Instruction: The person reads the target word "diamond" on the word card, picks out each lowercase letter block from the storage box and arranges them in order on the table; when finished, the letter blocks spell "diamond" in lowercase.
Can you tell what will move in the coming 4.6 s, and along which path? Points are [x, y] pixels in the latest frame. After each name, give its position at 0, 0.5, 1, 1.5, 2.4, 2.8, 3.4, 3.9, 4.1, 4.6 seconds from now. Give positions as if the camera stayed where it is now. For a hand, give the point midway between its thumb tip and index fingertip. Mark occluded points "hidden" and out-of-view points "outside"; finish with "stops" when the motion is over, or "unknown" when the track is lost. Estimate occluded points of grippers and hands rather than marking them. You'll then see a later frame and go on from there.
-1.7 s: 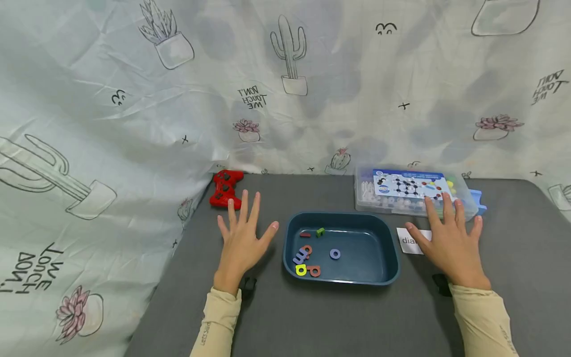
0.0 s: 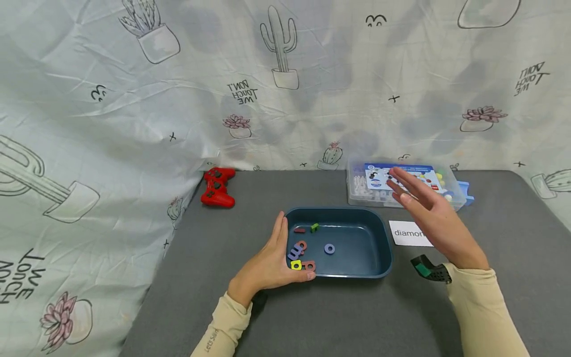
reddish-brown letter d block: [302, 246] [302, 246] [302, 246] [302, 246] [299, 241] [298, 239] [309, 230] [332, 227] [342, 227] [369, 231]
right hand: [396, 186] [324, 201] [297, 225] [292, 239] [293, 248] [293, 243] [303, 235] [325, 228] [335, 230] [363, 234]

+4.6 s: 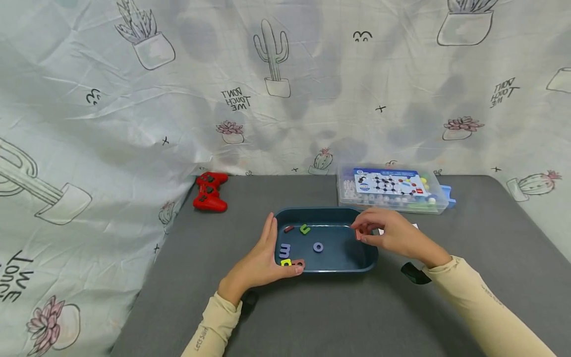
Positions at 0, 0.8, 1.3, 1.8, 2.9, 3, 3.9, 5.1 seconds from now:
reddish-brown letter d block: [359, 233] [378, 236] [383, 235] [389, 239] [392, 240] stops
right hand: [354, 236] [372, 239] [382, 235] [388, 236] [392, 233] [393, 234] [392, 244] [387, 238]

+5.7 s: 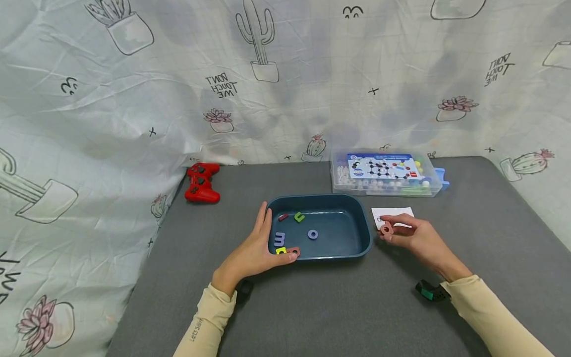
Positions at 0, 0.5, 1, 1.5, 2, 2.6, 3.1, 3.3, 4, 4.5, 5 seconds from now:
reddish-brown letter d block: [386, 229] [386, 231] [386, 241] stops
right hand: [382, 228] [384, 231] [383, 242] [384, 244] [386, 243] [387, 242] [392, 221] [383, 211] [327, 195] [289, 208] [273, 219]

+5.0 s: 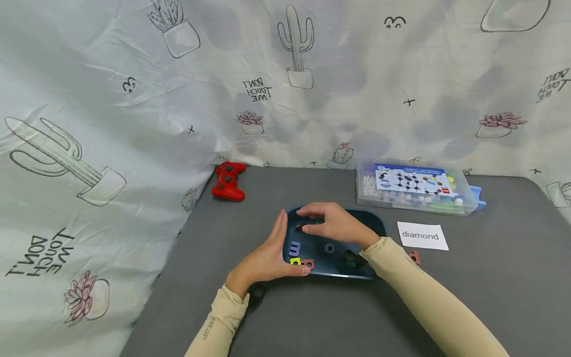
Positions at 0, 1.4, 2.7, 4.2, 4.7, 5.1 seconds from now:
dark red letter i block: [299, 227] [298, 236] [329, 228] [390, 238] [400, 239] [410, 240]
right hand: [297, 221] [296, 241] [328, 233] [395, 238] [397, 238] [407, 241]

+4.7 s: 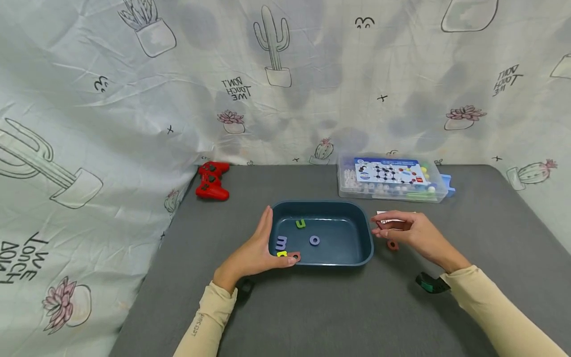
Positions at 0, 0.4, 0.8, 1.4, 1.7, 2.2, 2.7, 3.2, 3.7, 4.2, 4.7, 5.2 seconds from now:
dark red letter i block: [378, 228] [388, 228] [399, 233] [404, 241] [402, 243] [401, 243] [400, 244] stops
right hand: [376, 227] [385, 230] [397, 234] [401, 244] [400, 247] [399, 247] [400, 247] [400, 244] [390, 221] [364, 207] [327, 204] [296, 217]

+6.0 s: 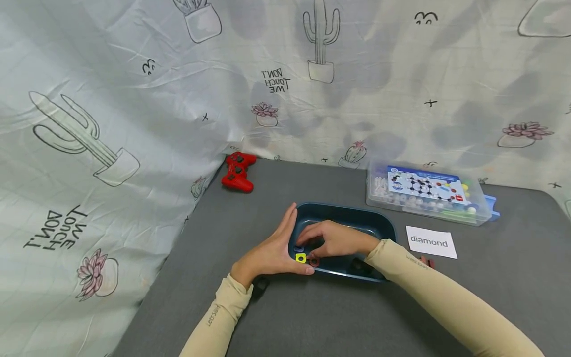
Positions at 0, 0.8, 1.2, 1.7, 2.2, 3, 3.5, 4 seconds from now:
yellow letter a block: [301, 258] [301, 258] [301, 256] [304, 249] [321, 245] [347, 229] [369, 230] [392, 236]
right hand: [300, 252] [297, 261] [296, 260] [301, 251] [315, 247] [342, 235] [368, 235] [393, 240]

